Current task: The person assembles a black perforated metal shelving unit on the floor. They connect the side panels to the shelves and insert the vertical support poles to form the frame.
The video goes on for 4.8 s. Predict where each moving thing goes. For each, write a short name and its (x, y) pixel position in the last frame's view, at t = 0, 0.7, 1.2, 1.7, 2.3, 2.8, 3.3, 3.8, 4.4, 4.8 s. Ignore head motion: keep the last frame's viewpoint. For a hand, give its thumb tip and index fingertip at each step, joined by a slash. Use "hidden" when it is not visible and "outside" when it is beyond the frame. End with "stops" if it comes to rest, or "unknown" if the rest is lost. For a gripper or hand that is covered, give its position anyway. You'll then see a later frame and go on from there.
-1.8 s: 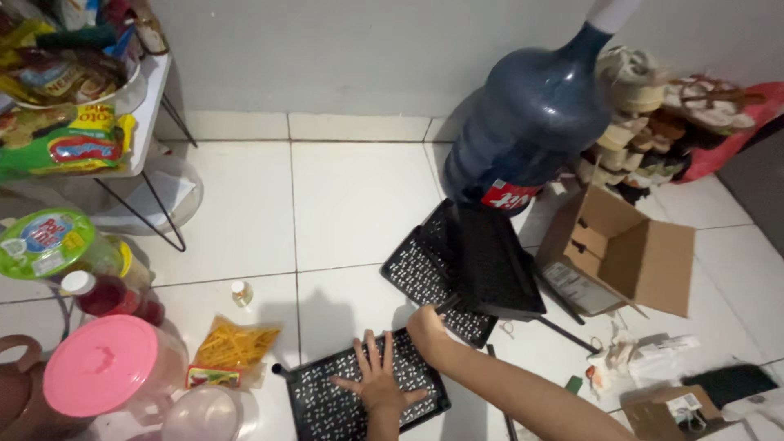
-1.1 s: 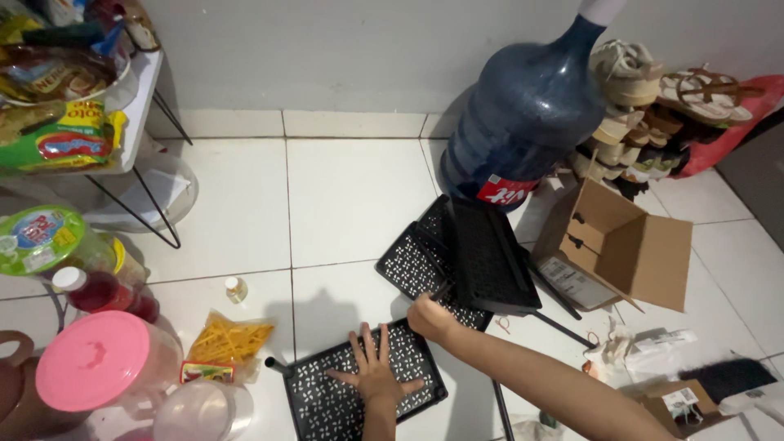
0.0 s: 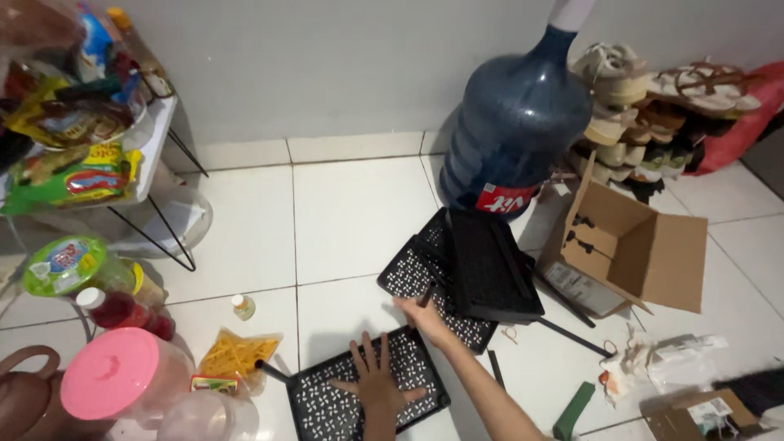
black perforated shelf tray with corner pole: (366, 392) (363, 388) (366, 387) (358, 375) (353, 370) stops
black support pole: (423, 304) (421, 303) (365, 264) stops
black support pole: (500, 386) (500, 386) (509, 402) (494, 360) (460, 323) (449, 315) (440, 305) (449, 307) (421, 315) (426, 312)
left hand: (429, 400)/(382, 335) (425, 398)/(380, 339) (420, 420)/(406, 381) (408, 385)/(395, 358) (411, 367)/(385, 341) stops
right hand: (398, 301)/(408, 317) (413, 290)/(408, 310) (487, 385)/(505, 379) (494, 328)/(485, 326) (472, 298)/(461, 324) (454, 295)/(448, 321) (431, 284)/(430, 309) (453, 280)/(448, 307) (412, 294)/(414, 317) (410, 313)/(424, 286)

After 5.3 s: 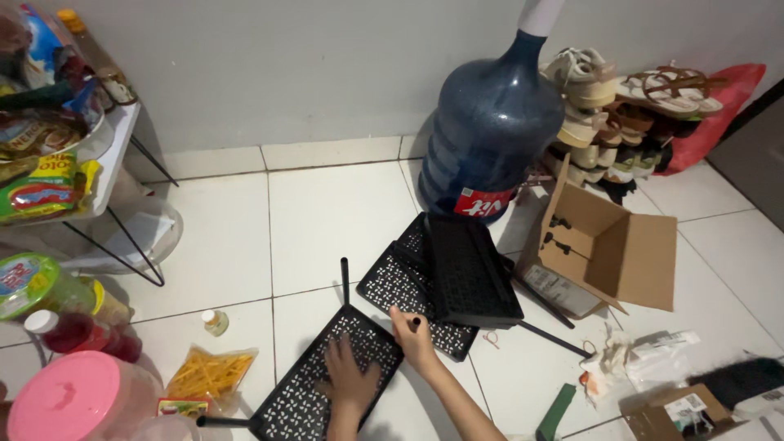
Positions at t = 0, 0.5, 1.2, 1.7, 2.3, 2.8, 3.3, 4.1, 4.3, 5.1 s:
black perforated shelf tray with corner pole: (326, 385) (325, 380) (325, 380) (339, 389) stops
left hand: (379, 363)/(342, 332) (344, 245)/(354, 267) (358, 322)/(345, 309) (397, 384)/(389, 351) stops
right hand: (394, 308)/(401, 335) (395, 311)/(403, 340) (395, 311)/(405, 340) (408, 310)/(415, 338) (402, 310)/(405, 337) (422, 303)/(416, 329) (404, 373)/(401, 364) (403, 347)/(410, 334) (411, 345)/(421, 340) (407, 342)/(415, 328)

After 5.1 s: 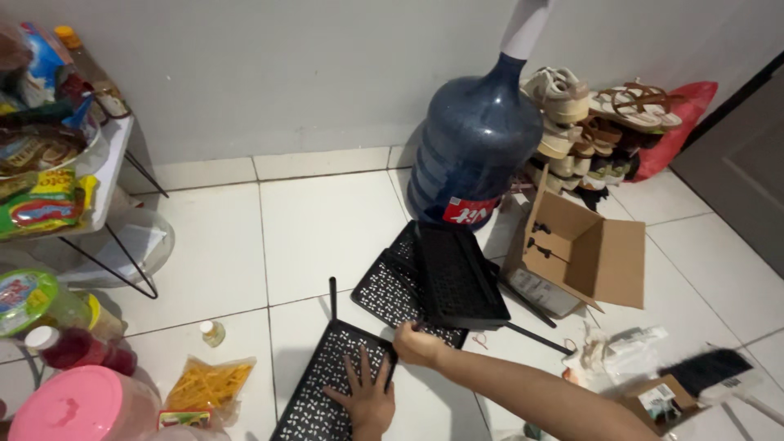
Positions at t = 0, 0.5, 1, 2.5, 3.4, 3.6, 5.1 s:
right hand: (402, 345)/(409, 331) (402, 348)/(407, 343) (413, 344)/(418, 340) (406, 342)/(402, 305) (409, 304)/(398, 326) (407, 307)/(396, 328) (395, 344)/(403, 337)

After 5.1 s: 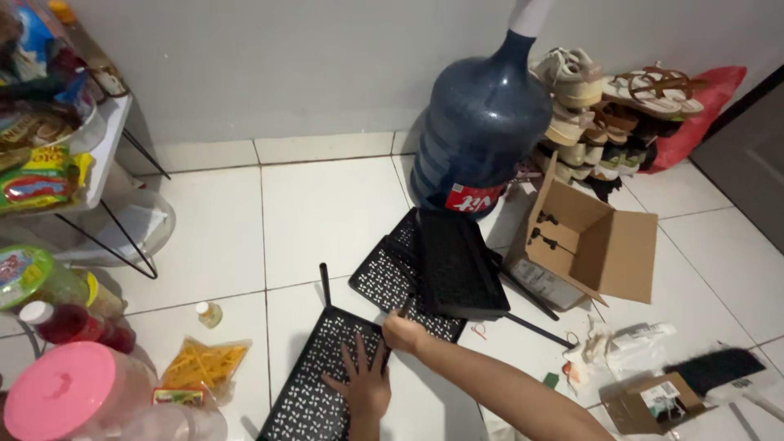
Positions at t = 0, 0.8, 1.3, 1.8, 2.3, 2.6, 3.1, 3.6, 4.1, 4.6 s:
black perforated shelf tray: (461, 262) (461, 262) (461, 262) (461, 262) (456, 260) (451, 256) (502, 215) (453, 248) (469, 228) (462, 236)
right hand: (392, 333)/(400, 327) (366, 369)/(379, 370) (389, 244)/(408, 212) (357, 275)/(379, 226) (424, 308)/(437, 290) (443, 296)/(455, 285) (556, 249)/(578, 255) (521, 297)/(545, 306) (534, 300)/(554, 316) (485, 275)/(496, 268)

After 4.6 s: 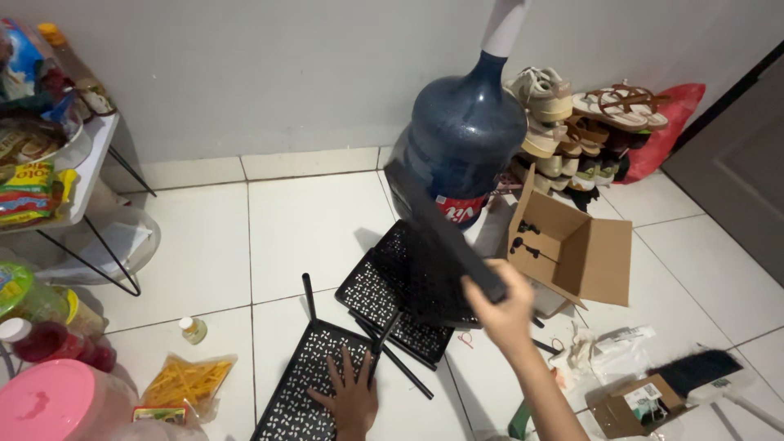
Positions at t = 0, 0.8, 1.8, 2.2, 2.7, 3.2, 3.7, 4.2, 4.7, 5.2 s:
black support pole: (387, 328) (387, 328) (390, 327) (393, 331) (390, 333) (390, 333) (303, 258) stops
black support pole: (404, 370) (404, 370) (404, 370) (404, 370) (404, 370) (404, 370) (404, 370) (404, 370) (404, 370) (385, 358)
black perforated shelf tray: (446, 245) (453, 276) stops
left hand: (374, 378)/(368, 352) (373, 377)/(367, 350) (378, 380)/(370, 353) (377, 381)/(370, 354) (376, 381)/(368, 355) (375, 379)/(368, 354) (379, 376)/(364, 347) (372, 417)/(345, 382) (366, 398)/(345, 369) (343, 440)/(333, 391)
right hand: (469, 282)/(479, 275) (392, 320)/(394, 290) (384, 322)/(399, 306) (390, 349)/(382, 331) (387, 351)/(395, 342) (387, 353)/(395, 347) (374, 386)/(374, 374) (382, 347)/(392, 326) (366, 326)/(374, 314) (393, 367)/(401, 364)

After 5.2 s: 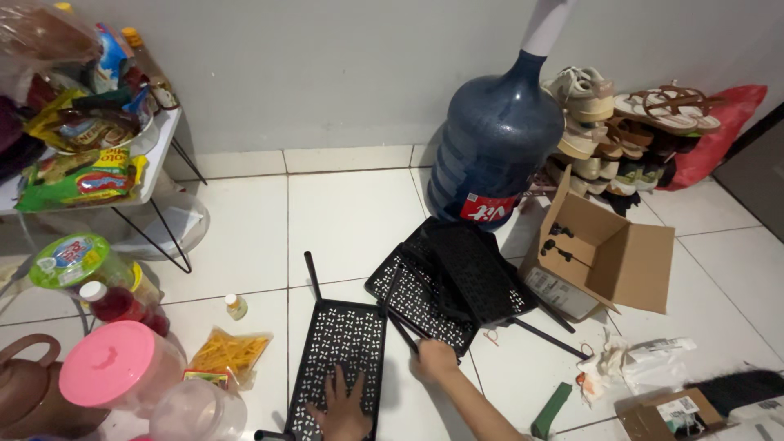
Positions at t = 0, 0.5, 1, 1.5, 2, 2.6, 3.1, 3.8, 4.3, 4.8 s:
black perforated shelf tray with corner pole: (338, 370) (338, 352) (338, 342) stops
black support pole: (410, 342) (426, 355) (424, 357) (415, 353) (410, 350) (404, 364) (412, 354) (395, 352) (395, 351) (391, 342)
left hand: (366, 421)/(359, 374) (369, 391)/(359, 370) (383, 389)/(380, 368) (382, 387)/(380, 365) (388, 386)/(381, 366) (398, 370)/(398, 362) (391, 391)/(382, 361) (384, 391)/(385, 367) (385, 385)/(385, 361) (390, 386)/(385, 361)
right hand: (416, 358)/(424, 355) (420, 342)/(427, 341) (396, 356)/(406, 364) (401, 351)/(412, 357) (397, 353)/(405, 358) (387, 372)/(391, 327) (400, 340)/(409, 366) (402, 349)/(404, 373) (401, 342)/(399, 364) (384, 343)/(396, 361)

